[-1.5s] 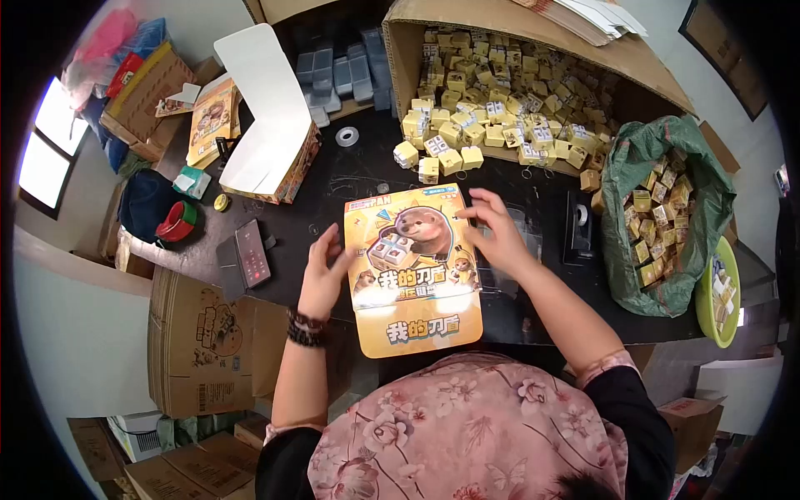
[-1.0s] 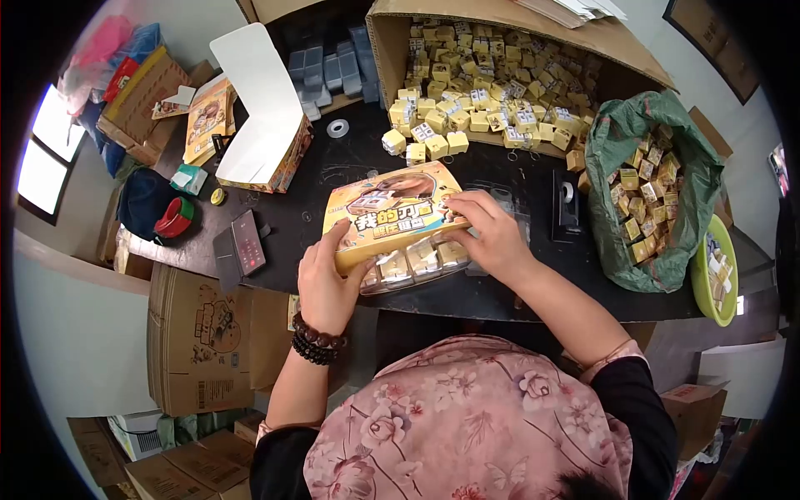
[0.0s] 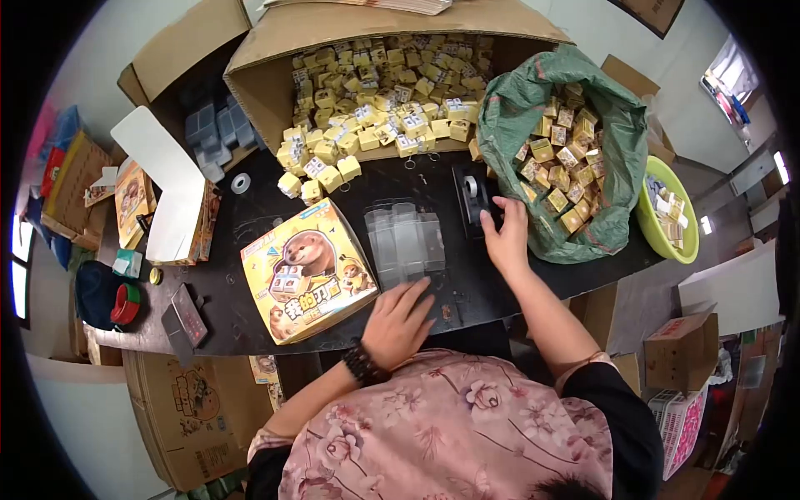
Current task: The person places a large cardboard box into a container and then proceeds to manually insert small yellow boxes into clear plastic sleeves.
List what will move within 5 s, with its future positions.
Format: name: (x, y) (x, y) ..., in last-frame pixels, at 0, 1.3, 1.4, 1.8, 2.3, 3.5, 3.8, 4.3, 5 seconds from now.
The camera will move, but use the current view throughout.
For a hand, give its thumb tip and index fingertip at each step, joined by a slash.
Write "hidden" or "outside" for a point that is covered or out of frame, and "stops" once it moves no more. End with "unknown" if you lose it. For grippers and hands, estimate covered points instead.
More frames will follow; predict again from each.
yellow cartoon-printed display box: (309, 271) (300, 263) (300, 263) (295, 264) (281, 281) (258, 418) (240, 433) (259, 417) (282, 404)
left hand: (428, 323)/(429, 303) (326, 302)/(316, 258) (326, 302)/(314, 259) (334, 296)/(314, 260) (293, 290)/(257, 265) (254, 447)/(265, 430) (248, 454)/(248, 453) (263, 420)/(263, 430) (295, 408)/(288, 414)
right hand: (486, 213)/(496, 201) (348, 310)/(348, 305) (346, 301)/(347, 297) (347, 299)/(351, 298) (364, 290)/(372, 280) (233, 363)/(228, 343) (248, 345)/(243, 330) stops

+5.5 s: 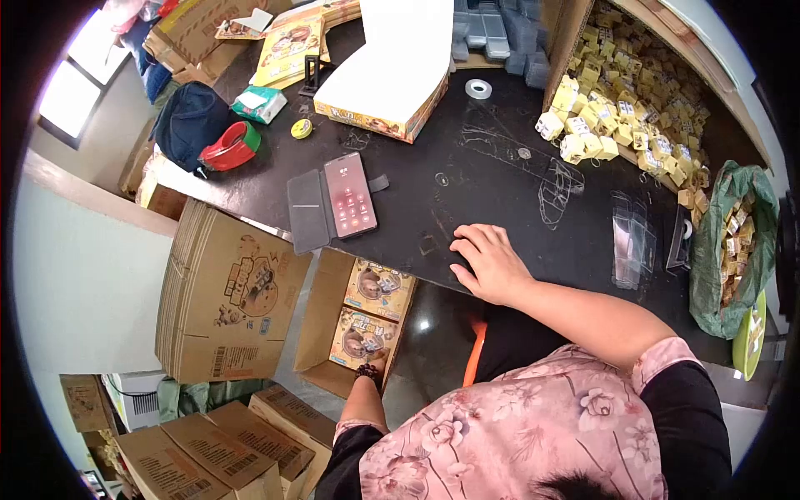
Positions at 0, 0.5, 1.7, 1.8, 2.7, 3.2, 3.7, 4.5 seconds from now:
clear plastic sleeve: (632, 242) (632, 242) (636, 236) (634, 237) (655, 244) (652, 287) (650, 291) (596, 282)
left hand: (389, 351)/(379, 345) (345, 272)/(308, 275) (635, 250)/(624, 219) (625, 241)/(620, 221) (653, 284)/(655, 235) (651, 296)/(653, 289) (658, 303)/(653, 298) (592, 279)/(586, 283)
right hand: (457, 267)/(458, 247) (458, 266)/(459, 246) (642, 263)/(658, 244) (641, 266)/(655, 245) (662, 277)/(656, 268) (664, 297)/(652, 279) (653, 304)/(644, 276) (710, 281)/(720, 273)

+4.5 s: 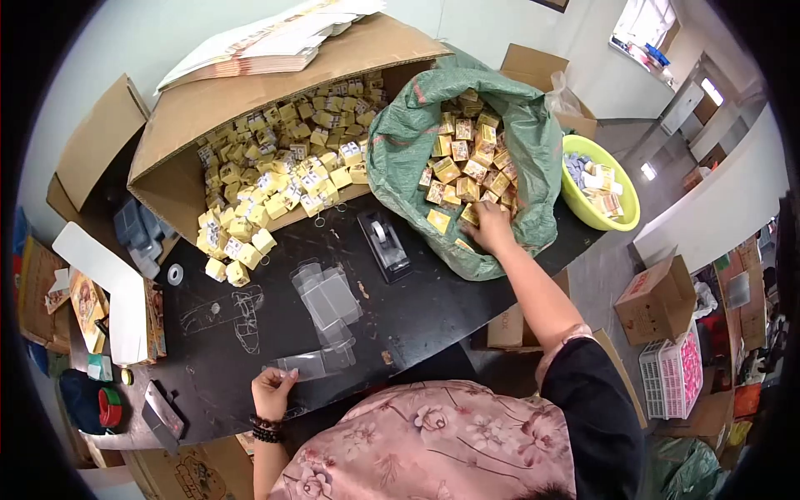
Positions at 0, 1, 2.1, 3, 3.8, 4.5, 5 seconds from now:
clear plastic sleeve: (312, 364) (245, 391) (260, 379) (266, 368) (277, 351) (283, 380) (285, 378)
small yellow printed box: (472, 214) (286, 372) (312, 335) (306, 339) (296, 332) (298, 364) (305, 369)
left hand: (294, 373)/(291, 380) (298, 404)/(265, 376) (283, 390)/(269, 369) (296, 383)/(284, 361) (309, 381)/(303, 358) (297, 370)/(272, 354) (306, 374)/(278, 352)
right hand: (469, 228)/(476, 208) (300, 385)/(290, 357) (314, 341)/(300, 310) (320, 348)/(302, 318) (316, 336)/(318, 309) (310, 357)/(298, 348) (308, 355)/(303, 356)

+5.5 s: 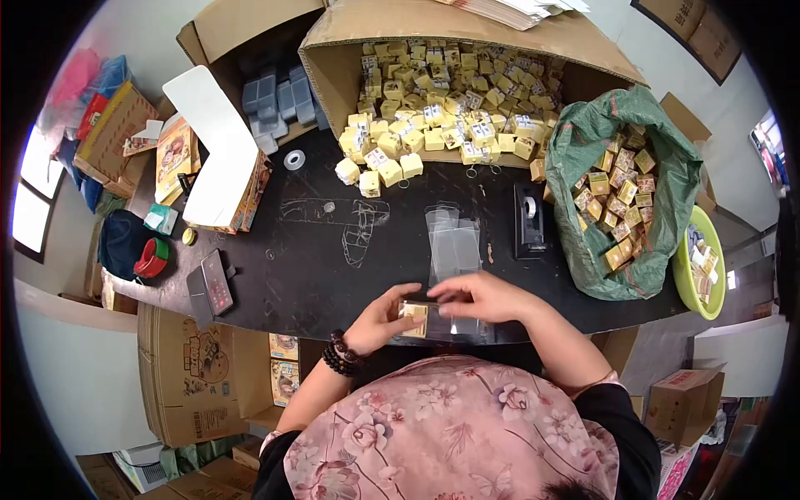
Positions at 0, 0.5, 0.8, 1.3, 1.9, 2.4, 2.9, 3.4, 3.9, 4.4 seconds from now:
clear plastic sleeve: (419, 319) (348, 280) (377, 257) (408, 268) (425, 286) (424, 307) (421, 310) (430, 338) (437, 324) (432, 326)
small yellow printed box: (414, 319) (353, 298) (375, 272) (391, 281) (407, 290) (427, 328) (426, 333) (435, 358) (434, 343) (426, 345)
pale yellow cube keychain toy: (411, 165) (414, 170) (440, 207) (442, 249) (433, 290) (430, 316) (422, 313) (427, 341) (440, 319) (432, 321)
left hand: (419, 317)/(416, 288) (346, 295)/(359, 277) (392, 282)/(373, 247) (399, 289)/(381, 256) (411, 301)/(403, 262) (432, 341)/(429, 279) (427, 347)/(432, 286) (413, 309)/(450, 308) (438, 332)/(444, 300) (433, 336)/(439, 306)
right hand: (442, 310)/(431, 292) (415, 181)/(419, 162) (450, 200)/(427, 203) (441, 248)/(441, 229) (430, 273)/(449, 277) (444, 318)/(437, 305) (435, 313)/(433, 287) (435, 332)/(431, 319) (446, 308)/(450, 304) (450, 308)/(442, 305)

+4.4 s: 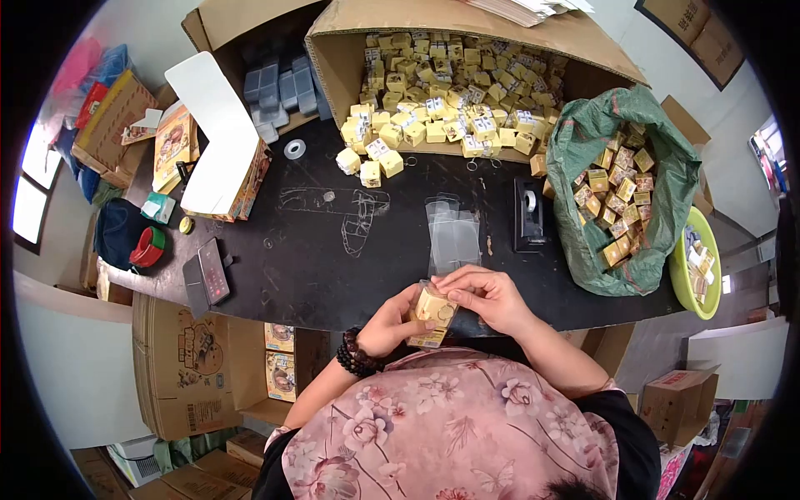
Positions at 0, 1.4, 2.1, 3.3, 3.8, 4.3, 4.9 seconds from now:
clear plastic sleeve: (432, 315) (447, 307) (452, 271) (520, 268) (519, 258) (513, 258) (516, 247)
small yellow printed box: (426, 334) (443, 317) (447, 285) (512, 282) (513, 271) (508, 274) (512, 261)
pale yellow cube keychain toy: (435, 307) (452, 295) (456, 260) (523, 260) (523, 252) (517, 251) (519, 235)
left hand: (433, 325)/(439, 295) (255, 300)/(204, 294) (365, 238)/(354, 215) (528, 268)/(530, 247) (523, 275)/(531, 248) (517, 277)/(523, 227) (521, 250)/(523, 223)
right hand: (452, 297)/(443, 294) (474, 286)/(464, 269) (470, 256)/(463, 246) (531, 255)/(531, 259) (536, 263)/(529, 273) (539, 237)/(545, 240) (529, 256)/(528, 258)

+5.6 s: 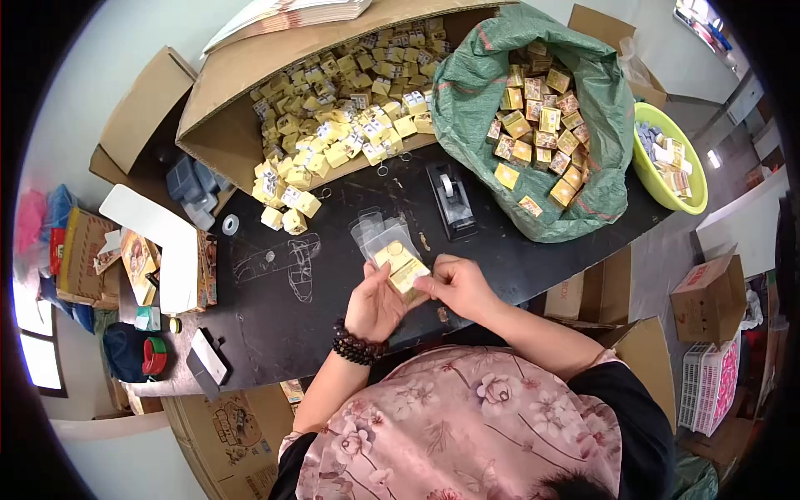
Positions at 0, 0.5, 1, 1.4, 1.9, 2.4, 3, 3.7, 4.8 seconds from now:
clear plastic sleeve: (404, 271) (263, 284) stops
small yellow printed box: (411, 282) (263, 294) stops
pale yellow cube keychain toy: (394, 257) (262, 275) stops
clear plastic sleeve: (381, 237) (388, 253) (393, 259) (409, 304) (413, 337) (430, 224) (389, 246) (394, 269) (420, 295)
small yellow printed box: (530, 206) (530, 206) (530, 206) (530, 206) (516, 227) (488, 266) (423, 284) (432, 247) (427, 286)
left hand: (385, 261)/(393, 245) (322, 259)/(289, 236) (387, 267)/(363, 242) (389, 311)/(379, 306) (405, 354)/(413, 347) (458, 289)/(421, 213) (412, 280)/(384, 238) (399, 287)/(401, 263) (422, 298)/(397, 263)
right hand: (415, 283)/(436, 292) (393, 257)/(410, 224) (398, 251)/(401, 236) (418, 300)/(391, 299) (525, 191)/(529, 172) (500, 281)/(488, 231) (421, 304)/(416, 256) (436, 251)/(435, 223) (428, 284)/(428, 274)

